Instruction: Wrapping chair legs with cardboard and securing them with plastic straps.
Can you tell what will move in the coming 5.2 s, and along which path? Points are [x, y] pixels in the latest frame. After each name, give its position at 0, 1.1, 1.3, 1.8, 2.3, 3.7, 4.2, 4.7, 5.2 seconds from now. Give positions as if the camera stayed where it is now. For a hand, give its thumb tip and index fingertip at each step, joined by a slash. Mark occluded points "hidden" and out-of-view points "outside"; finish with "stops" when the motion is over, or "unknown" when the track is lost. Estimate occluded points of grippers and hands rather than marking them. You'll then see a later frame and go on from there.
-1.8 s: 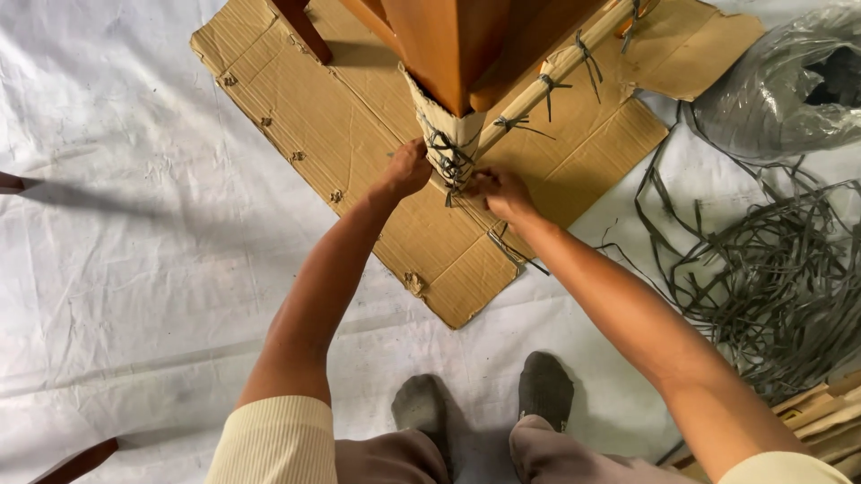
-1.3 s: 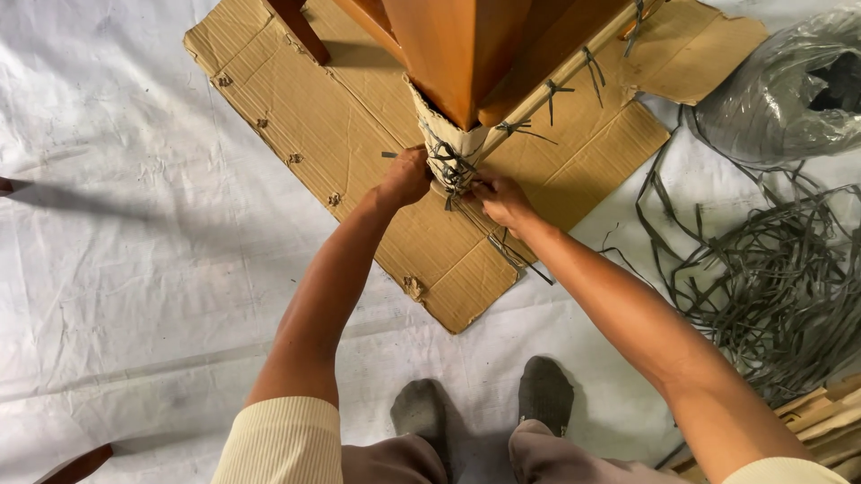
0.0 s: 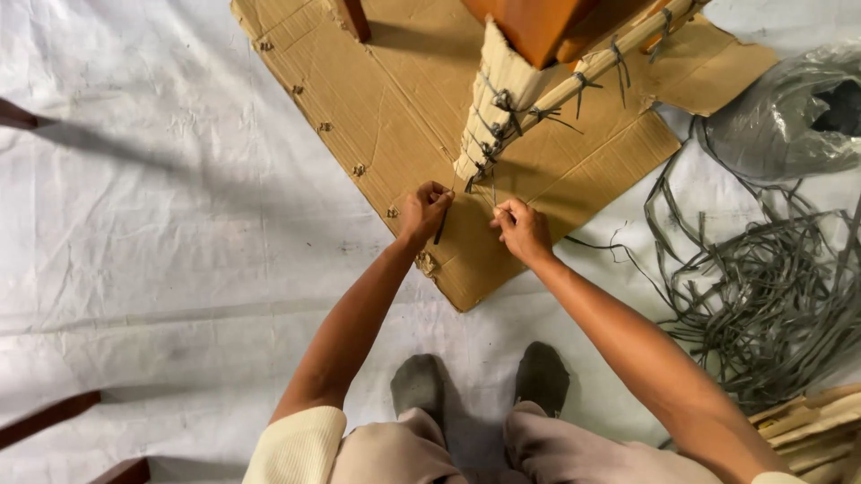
black plastic strap: [487, 186] [466, 203] [466, 203] [470, 205] [468, 203] [465, 185] stops
left hand: [451, 193]/[447, 197] [461, 208]/[459, 173] [463, 209]/[457, 174] [469, 201]/[468, 207] [468, 207]/[467, 213] [461, 187]/[467, 194] [458, 199]/[464, 190] [445, 190]/[435, 194] [439, 183]/[431, 185]
right hand: [496, 209]/[498, 214] [502, 212]/[495, 198] [489, 224]/[480, 205] [478, 230]/[475, 218] [486, 204]/[486, 201] [469, 193]/[475, 194] [472, 200]/[468, 195] [485, 194]/[488, 189] [497, 196]/[494, 186]

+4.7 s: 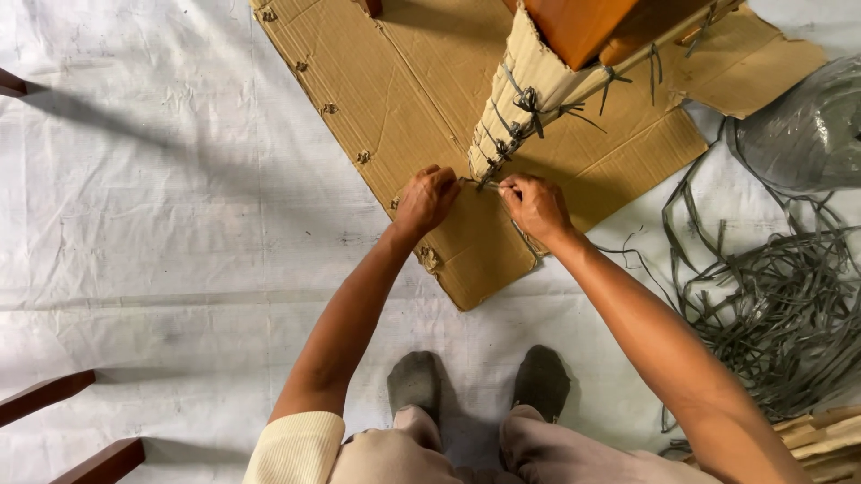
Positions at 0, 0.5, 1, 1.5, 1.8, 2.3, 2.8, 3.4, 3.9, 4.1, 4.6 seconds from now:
left hand: [460, 183]/[449, 187] [454, 175]/[445, 177] [452, 168]/[443, 174] [482, 207]/[472, 211] [493, 208]/[494, 203] [481, 172]/[477, 178] [481, 169]/[481, 180] [480, 182]/[480, 183] [478, 179]/[475, 181] [471, 169]/[470, 175] [464, 161]/[462, 165]
right hand: [501, 189]/[504, 184] [514, 192]/[511, 181] [516, 181]/[509, 178] [502, 193]/[491, 182] [497, 197]/[486, 181] [491, 188]/[490, 182] [492, 183]/[493, 181] [490, 190]/[485, 184] [488, 190]/[488, 183] [499, 185]/[505, 186] [500, 191]/[507, 195]

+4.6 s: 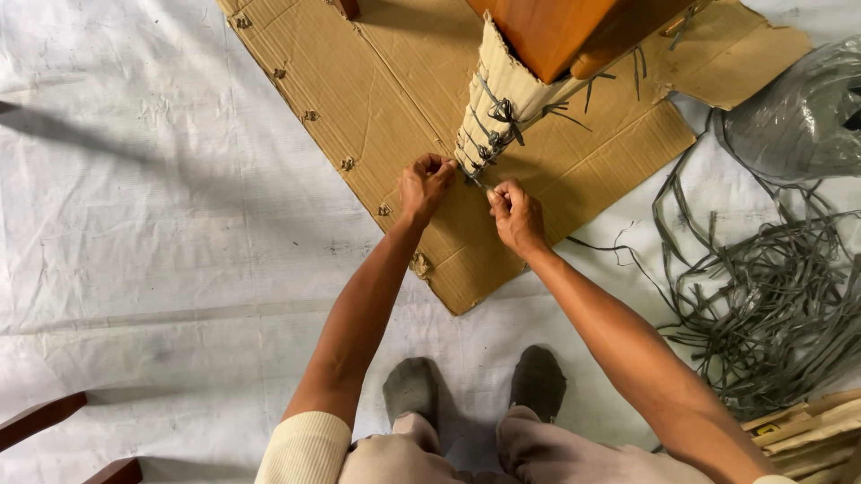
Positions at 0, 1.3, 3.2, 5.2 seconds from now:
wooden chair: [552, 34] [552, 34] outside outside
black plastic strap: [474, 177] [477, 179] [518, 171] [518, 171]
large flat cardboard sheet: [441, 114] [441, 114] [441, 114] [479, 92]
left hand: [452, 162]/[450, 166] [452, 197]/[451, 184] outside outside
right hand: [489, 192]/[496, 195] [483, 210]/[486, 218] [548, 8]/outside unknown

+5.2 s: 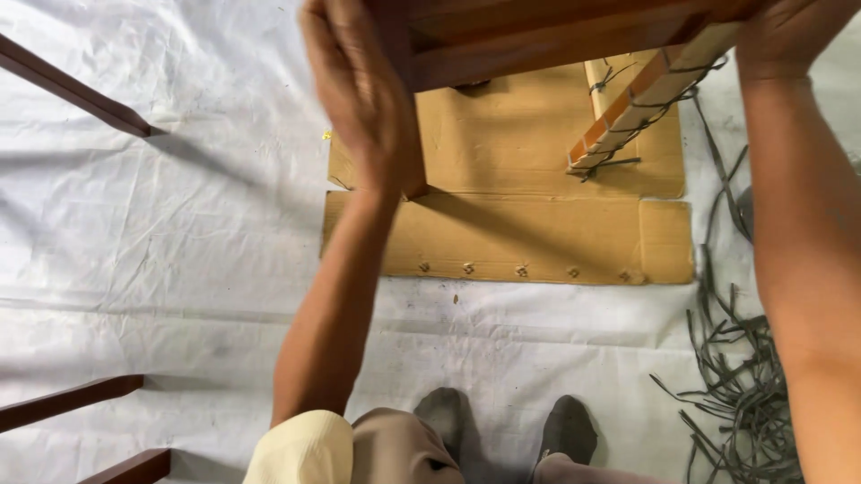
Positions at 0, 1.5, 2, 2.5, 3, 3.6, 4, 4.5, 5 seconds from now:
wooden chair: [538, 40] [534, 70] [554, 76] [528, 76] stops
long folded cardboard strip: hidden hidden hidden hidden hidden hidden outside outside [778, 379]
large flat cardboard sheet: [509, 168] [536, 159] [513, 139] stops
left hand: [342, 20]/[360, 3] [695, 159]/[597, 74] [617, 206]/[621, 137] [570, 320]/[559, 307] [565, 369]/[574, 356] [647, 416]/[647, 408] [676, 464]/[674, 456] [709, 448]/[691, 439] [751, 368]/[728, 402]

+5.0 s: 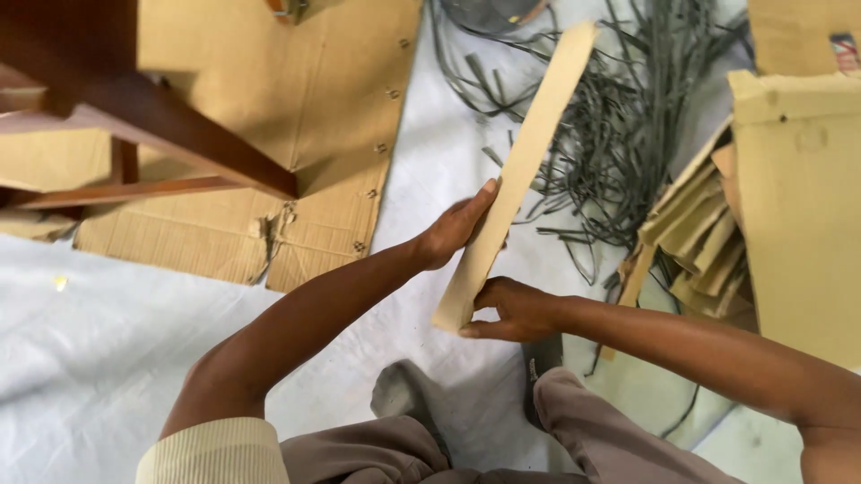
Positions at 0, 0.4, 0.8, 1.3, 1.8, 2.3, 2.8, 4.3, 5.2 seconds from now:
long folded cardboard strip: [518, 175] [391, 121] [248, 157] [181, 140] [152, 142] [149, 136] [190, 147] [206, 156] [212, 164]
left hand: [492, 185]/[513, 216] [401, 195]/[401, 184] [281, 208]/[277, 190] [241, 178]/[227, 172] [234, 175]/[202, 143] [230, 152]/[201, 124] [264, 161]/[231, 133] [272, 185]/[260, 184] [335, 221]/[332, 219]
right hand: [466, 331]/[463, 320] [443, 260]/[442, 248] [298, 200]/[291, 173] [223, 171]/[228, 136] [195, 170]/[196, 113] [184, 168]/[192, 129] [223, 175]/[226, 132] [246, 173]/[240, 121] [290, 196]/[281, 126]

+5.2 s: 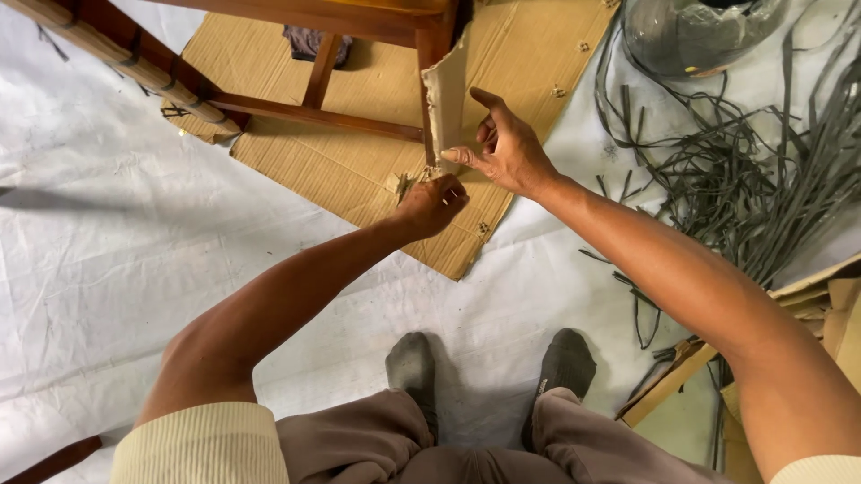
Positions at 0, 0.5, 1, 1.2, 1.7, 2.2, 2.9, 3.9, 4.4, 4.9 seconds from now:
black plastic strap: hidden hidden [632, 189] [632, 189] [606, 171] [525, 161] [551, 86] [522, 154] [519, 152] [426, 52]
left hand: [465, 198]/[459, 195] [513, 219]/[510, 212] [522, 229]/[519, 223] [515, 227]/[512, 222] [520, 212]/[519, 200] [520, 155]/[519, 165] [472, 132]/[412, 66] [472, 104]/[454, 47] [416, 48]/[429, 31] [412, 54]/[416, 63]
right hand: [452, 160]/[475, 90] [571, 211]/[581, 198] [639, 207]/[641, 186] [636, 205]/[635, 183] [607, 176]/[604, 166] [537, 152]/[520, 139] [549, 83]/[545, 88] [451, 84]/[466, 41] [441, 86]/[457, 26] [436, 83]/[451, 31]

